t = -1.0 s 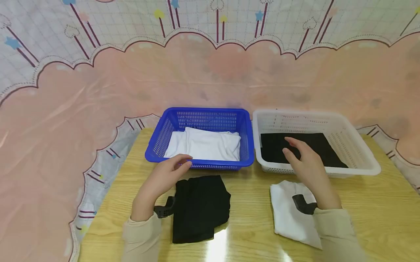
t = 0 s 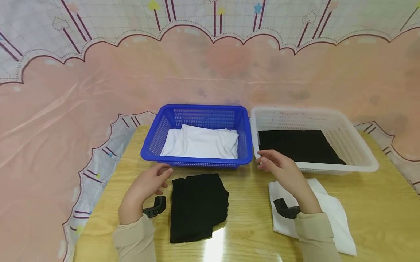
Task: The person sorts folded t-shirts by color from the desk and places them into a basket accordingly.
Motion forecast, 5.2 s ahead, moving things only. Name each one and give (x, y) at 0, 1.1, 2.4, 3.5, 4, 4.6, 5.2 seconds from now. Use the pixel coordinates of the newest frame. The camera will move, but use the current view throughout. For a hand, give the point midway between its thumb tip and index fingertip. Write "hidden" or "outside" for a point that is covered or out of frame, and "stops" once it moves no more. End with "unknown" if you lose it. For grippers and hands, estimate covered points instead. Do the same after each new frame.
folded black t-shirt: (198, 206) (198, 206) (202, 205) (218, 199) (226, 198) (232, 189) (232, 186)
left hand: (168, 169) (186, 176) (193, 176) (201, 172) (204, 168) (204, 165) (205, 162)
right hand: (254, 157) (222, 180) (208, 182) (224, 172) (230, 172) (238, 163) (240, 160)

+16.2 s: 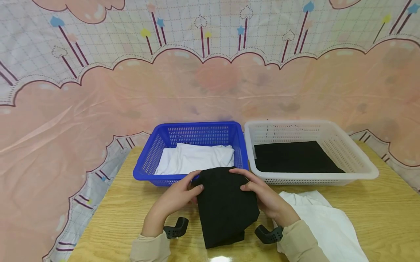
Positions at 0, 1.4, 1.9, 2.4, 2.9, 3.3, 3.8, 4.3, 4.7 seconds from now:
folded black t-shirt: (226, 205) (231, 211) (232, 210) (230, 205) (226, 186) (226, 172) (232, 163) (246, 145) (256, 144)
left hand: (199, 178) (202, 181) (205, 179) (202, 174) (192, 160) (200, 162) (219, 149) (215, 130) (232, 138)
right hand: (231, 179) (235, 187) (237, 182) (239, 176) (243, 165) (249, 154) (255, 146) (269, 135) (278, 141)

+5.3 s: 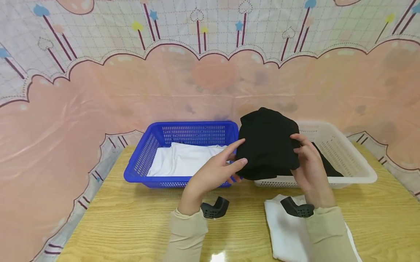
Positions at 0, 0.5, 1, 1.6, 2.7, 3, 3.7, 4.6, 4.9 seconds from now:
folded black t-shirt: (267, 144) (272, 144) (273, 147) (272, 149) (274, 149) (275, 149) (276, 149) (278, 149) (279, 148)
left hand: (242, 149) (251, 157) (253, 160) (254, 162) (253, 160) (252, 161) (255, 165) (254, 170) (257, 164)

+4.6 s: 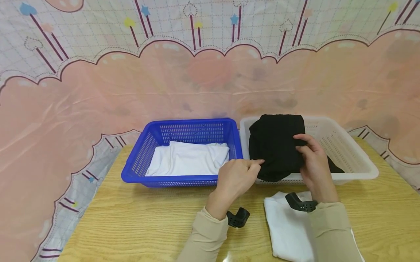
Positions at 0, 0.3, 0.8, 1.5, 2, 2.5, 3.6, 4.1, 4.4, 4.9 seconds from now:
left hand: (252, 169) (255, 162) (254, 161) (261, 173) (260, 173) (261, 174) (261, 173) (261, 174) (261, 174) (267, 179)
right hand: (290, 141) (292, 140) (292, 139) (291, 144) (290, 143) (286, 142) (282, 144) stops

